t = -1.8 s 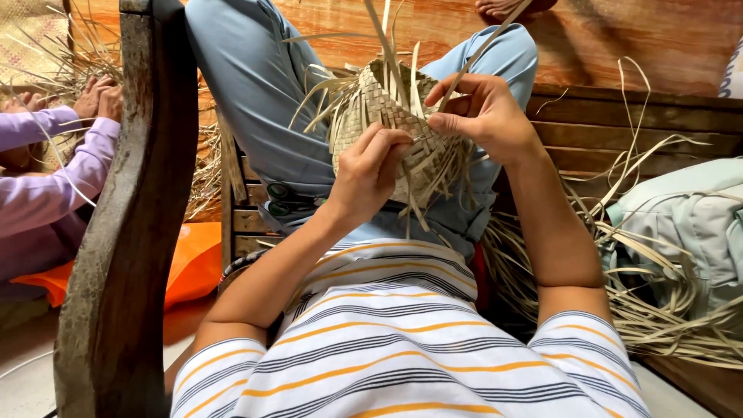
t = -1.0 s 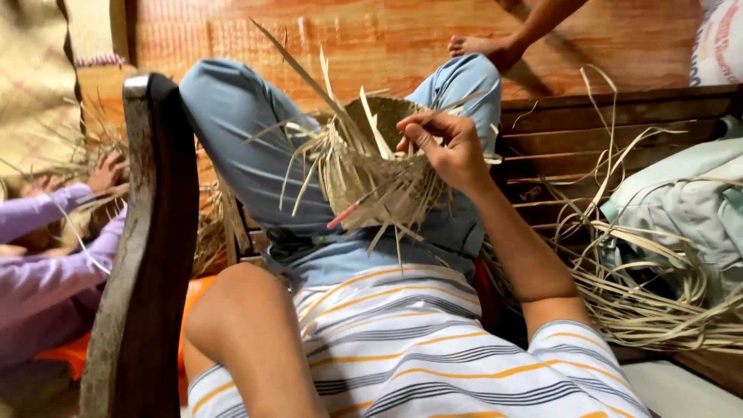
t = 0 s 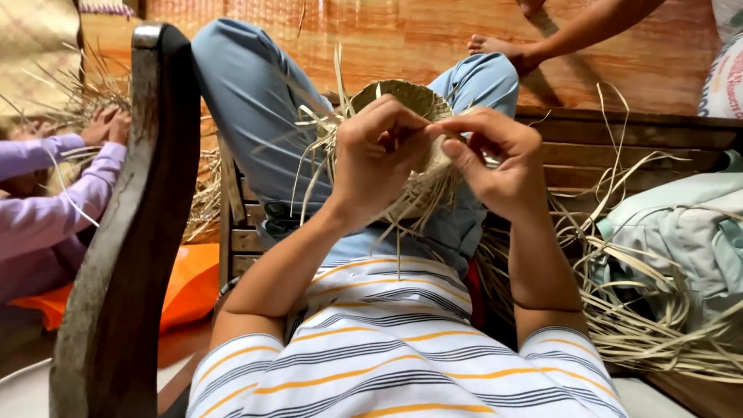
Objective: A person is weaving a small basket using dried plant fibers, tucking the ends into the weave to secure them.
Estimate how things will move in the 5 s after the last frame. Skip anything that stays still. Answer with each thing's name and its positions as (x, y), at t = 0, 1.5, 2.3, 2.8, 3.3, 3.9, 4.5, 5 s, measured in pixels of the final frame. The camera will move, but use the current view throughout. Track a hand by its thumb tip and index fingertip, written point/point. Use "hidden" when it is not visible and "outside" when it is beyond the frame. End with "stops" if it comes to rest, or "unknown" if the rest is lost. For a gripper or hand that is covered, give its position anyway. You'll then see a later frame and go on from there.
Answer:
small woven fiber basket: (397, 145) (390, 136) (385, 138) (384, 132) (383, 134) (383, 137) (386, 139) (398, 138)
left hand: (437, 130)/(430, 136) (375, 164)/(404, 152) (356, 152)/(369, 146) (361, 155)/(384, 139) (370, 173)/(398, 141) (368, 173)/(396, 150) (383, 187)/(388, 179) (384, 164)/(394, 125)
right hand: (435, 143)/(438, 131) (441, 144)/(446, 139) (425, 149)/(428, 145) (427, 131)/(430, 130) (426, 132)/(427, 132) (421, 139)/(422, 136) (415, 147)/(410, 146) (408, 158)/(406, 157)

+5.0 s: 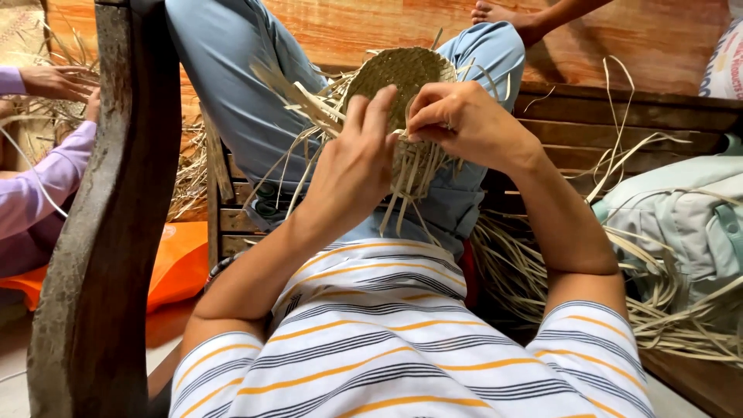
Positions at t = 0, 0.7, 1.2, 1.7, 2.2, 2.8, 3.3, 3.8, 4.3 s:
small woven fiber basket: (401, 114) (405, 117) (396, 109) (396, 109) (389, 96) (399, 111) (392, 127) (387, 169) (395, 131)
left hand: (385, 143)/(397, 99) (392, 151)/(410, 122) (383, 137)/(391, 105) (387, 133)/(393, 104) (377, 116)/(374, 90) (369, 122)/(375, 94) (374, 130)/(381, 112) (388, 128)/(382, 85) (358, 150)/(372, 139)
right hand: (410, 136)/(408, 135) (418, 145)/(426, 144) (401, 146)/(410, 132) (400, 133)/(401, 130) (382, 190)/(387, 185) (395, 211)/(399, 202) (425, 132)/(425, 126) (401, 140)/(421, 141) (412, 130)/(412, 133)

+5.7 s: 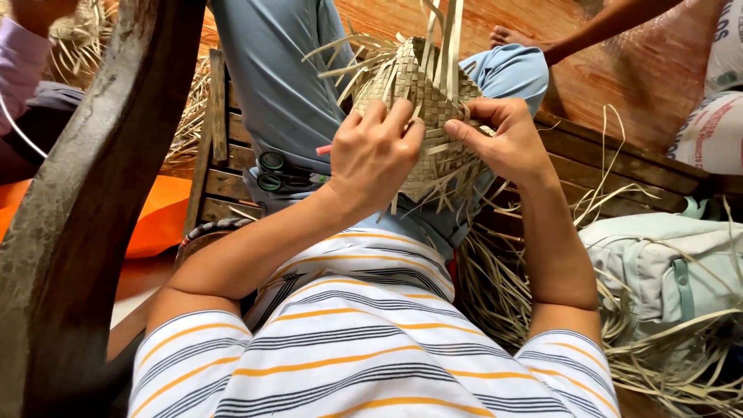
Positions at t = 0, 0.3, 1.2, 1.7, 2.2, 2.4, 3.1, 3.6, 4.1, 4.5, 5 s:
small woven fiber basket: (420, 118) (421, 116) (434, 120) (427, 127) (411, 135) (406, 133) (419, 111) (411, 100) (395, 101) stops
thin pink-handled weaving tool: (326, 150) (331, 126) (353, 133) (337, 152) (319, 163) (327, 149) (328, 123) (328, 111) (317, 99) (313, 99) (266, 105)
left hand: (404, 125)/(412, 130) (416, 119)/(416, 125) (478, 116)/(485, 107) (490, 98)/(489, 92) (476, 98)/(473, 102) (465, 103)/(466, 112) (387, 139)/(393, 125) (382, 118)/(409, 96) (371, 110)/(394, 100) (366, 112)/(389, 104) (357, 97)/(359, 83)
right hand: (441, 123)/(445, 127) (441, 127)/(443, 125) (487, 113)/(508, 112) (490, 84)/(495, 82) (481, 110)/(476, 100) (481, 121)/(485, 124) (428, 152)/(431, 157) (440, 103)/(442, 109) (422, 99)/(429, 106) (418, 99)/(427, 108) (413, 93)/(420, 92)

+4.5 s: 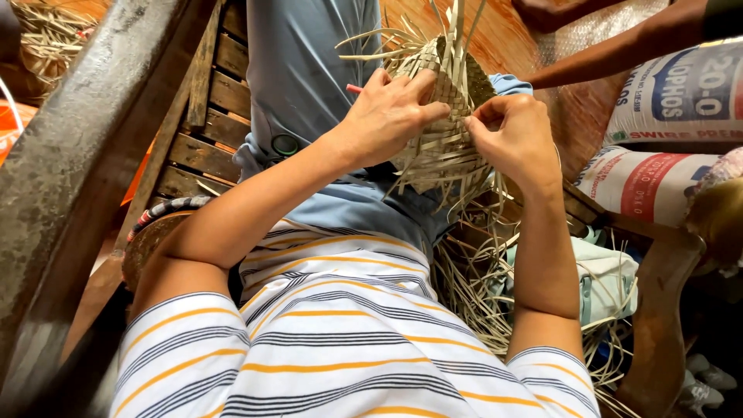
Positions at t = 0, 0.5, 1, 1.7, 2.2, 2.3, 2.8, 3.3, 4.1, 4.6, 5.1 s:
small woven fiber basket: (439, 116) (445, 115) (442, 120) (507, 104) (530, 117) (531, 120) (511, 223) (475, 194) (497, 187) (510, 188) (511, 171)
thin pink-handled weaving tool: (355, 89) (330, 91) hidden hidden hidden hidden (578, 173) (537, 156) (460, 126) (446, 223) hidden
left hand: (409, 117)/(436, 115) (429, 107)/(438, 95) (456, 101)/(463, 103) (496, 107)/(500, 110) (529, 108)/(556, 90) (529, 112)/(557, 97) (541, 190)/(578, 181) (512, 177)/(511, 165) (498, 182)/(504, 190) (508, 276)/(501, 269) (515, 194)/(506, 180)
right hand: (466, 118)/(470, 128) (458, 109)/(464, 109) (467, 106)/(474, 106) (505, 144)/(513, 147) (468, 190)/(468, 189) (462, 191)/(465, 191) (539, 206)/(536, 199) (494, 190)/(502, 182) (503, 167)/(501, 168) (511, 180)/(524, 160) (535, 159)/(540, 156)

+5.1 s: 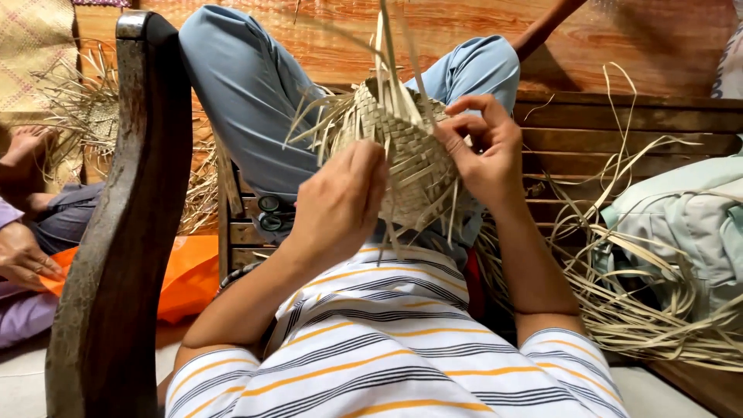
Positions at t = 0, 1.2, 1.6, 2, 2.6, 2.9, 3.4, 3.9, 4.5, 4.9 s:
small woven fiber basket: (397, 153) (389, 153) (389, 154) (386, 154) (384, 154) (377, 155) stops
thin pink-handled weaving tool: hidden (292, 201) (296, 193) (300, 185) (300, 177) (295, 176) (294, 169) (293, 167) (289, 167) (286, 167)
left hand: (388, 174)/(383, 165) (363, 164)/(375, 164) (373, 164)/(378, 166) (380, 161)/(386, 161) (374, 158)/(386, 158) (369, 159)/(380, 158) (367, 158)/(377, 158) (361, 159)/(381, 156) (354, 164)/(380, 155) (349, 167)/(381, 154)
right hand: (433, 127)/(438, 121) (398, 162)/(395, 148) (399, 163)/(398, 145) (396, 169)/(395, 149) (388, 104)/(390, 93) (392, 92)/(375, 78) (432, 155)/(444, 160) (432, 152)/(443, 156) stops

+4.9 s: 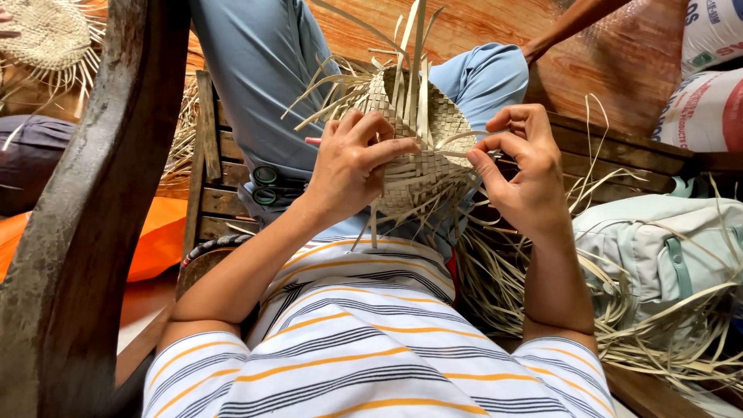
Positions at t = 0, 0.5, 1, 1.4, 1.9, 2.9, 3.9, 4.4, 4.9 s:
small woven fiber basket: (412, 142) (408, 146) (400, 145) (399, 144) (404, 144) (417, 141) (434, 138) (425, 141) (415, 138)
thin pink-handled weaving tool: (313, 140) (309, 133) (304, 126) (292, 168) (308, 179) hidden hidden hidden hidden
left hand: (380, 152)/(422, 145) (388, 154)/(406, 146) (401, 152)/(402, 143) (395, 172)/(385, 161) (400, 181)/(398, 166) (362, 183)/(347, 188) (420, 177)/(416, 162) (390, 175)/(390, 177) (375, 173)/(376, 176)
right hand: (468, 149)/(478, 153) (454, 154)/(462, 158) (430, 158)/(440, 161) (417, 160)/(429, 161) (430, 173)/(453, 96) (429, 172)/(430, 138) (427, 160)/(427, 157) (430, 161)/(426, 159) (418, 178)/(416, 167)

